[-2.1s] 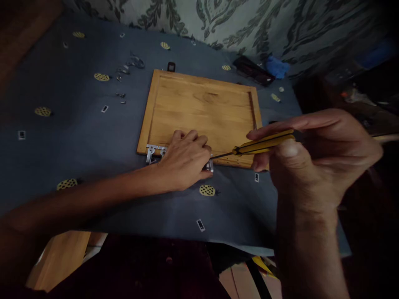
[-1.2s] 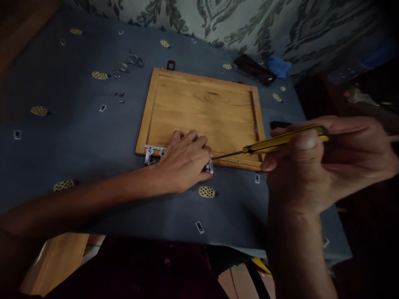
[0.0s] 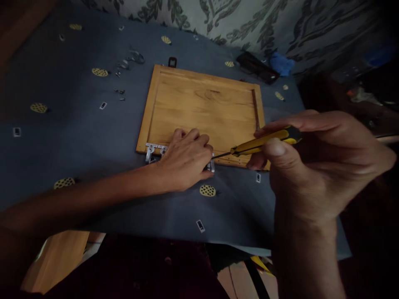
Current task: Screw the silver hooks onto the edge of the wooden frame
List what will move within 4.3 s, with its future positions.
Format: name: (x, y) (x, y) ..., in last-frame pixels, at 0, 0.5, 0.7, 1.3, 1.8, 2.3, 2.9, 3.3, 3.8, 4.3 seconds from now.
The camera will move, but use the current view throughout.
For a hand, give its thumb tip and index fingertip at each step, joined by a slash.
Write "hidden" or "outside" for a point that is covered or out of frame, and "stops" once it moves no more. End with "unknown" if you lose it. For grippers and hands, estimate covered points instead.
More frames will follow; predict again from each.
yellow and black screwdriver: (253, 146) (252, 146) (254, 148) (273, 149) (263, 146) (257, 146) (271, 143) (265, 143) (262, 144) (271, 143)
left hand: (212, 171)/(203, 158) (212, 171)/(203, 158) (212, 171)/(203, 159) (212, 171)/(203, 159) (212, 171)/(202, 159) (211, 171)/(202, 158) (210, 171)/(202, 158) (210, 171)/(202, 159) (208, 171)/(203, 158) (231, 142)/(237, 133)
right hand: (250, 139)/(281, 124) (255, 142)/(276, 123) (252, 142)/(282, 131) (298, 136)/(316, 131) (276, 137)/(299, 128) (249, 145)/(268, 143) (274, 129)/(291, 140) (264, 132)/(280, 143) (261, 135)/(272, 141) (264, 136)/(272, 146)

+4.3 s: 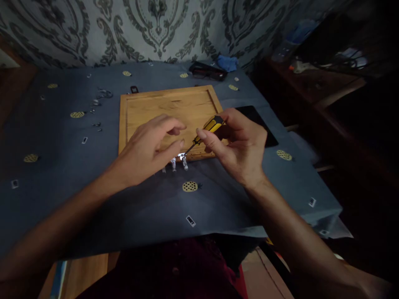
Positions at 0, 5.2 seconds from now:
right hand: (193, 132)/(208, 136) (181, 170)/(184, 158)

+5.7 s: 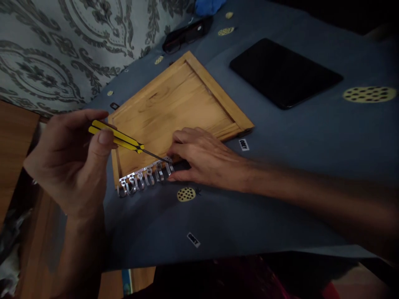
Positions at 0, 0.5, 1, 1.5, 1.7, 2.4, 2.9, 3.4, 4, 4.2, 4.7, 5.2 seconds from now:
yellow and black screwdriver: (129, 144) (130, 144) (128, 142) (120, 141) (122, 142) (126, 145) stops
left hand: (112, 130)/(100, 112) (119, 139)/(99, 113) (125, 140)/(102, 107) (119, 142)/(87, 108) (121, 141)/(92, 108) (121, 142)/(103, 113) (122, 140)/(103, 110) (121, 140)/(102, 109) (126, 143)/(104, 109) (123, 140)/(108, 110) (122, 139)/(102, 112) (121, 143)/(109, 109)

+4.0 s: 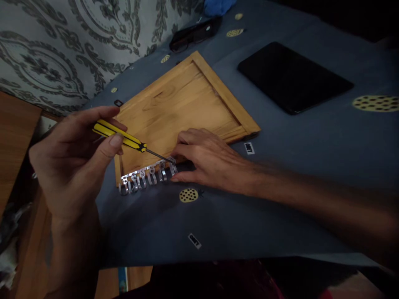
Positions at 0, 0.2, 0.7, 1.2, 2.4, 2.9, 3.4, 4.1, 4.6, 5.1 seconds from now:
left hand: (132, 141)/(113, 106) (129, 138)/(117, 106) (129, 137)/(111, 108) (128, 141)/(118, 106) (126, 139)/(100, 109) (123, 139)/(101, 110) unknown

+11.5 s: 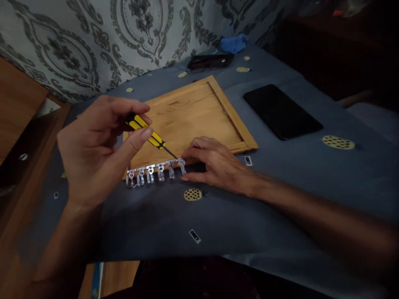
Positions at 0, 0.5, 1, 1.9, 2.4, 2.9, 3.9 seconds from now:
yellow and black screwdriver: (156, 140) (165, 138) (166, 139) (165, 138) (166, 138) (165, 143) hidden
left hand: (152, 131)/(152, 103) (156, 134)/(159, 107) (158, 133)/(163, 110) (158, 130)/(152, 107) (155, 133)/(160, 108) (153, 144)/(155, 120) unknown

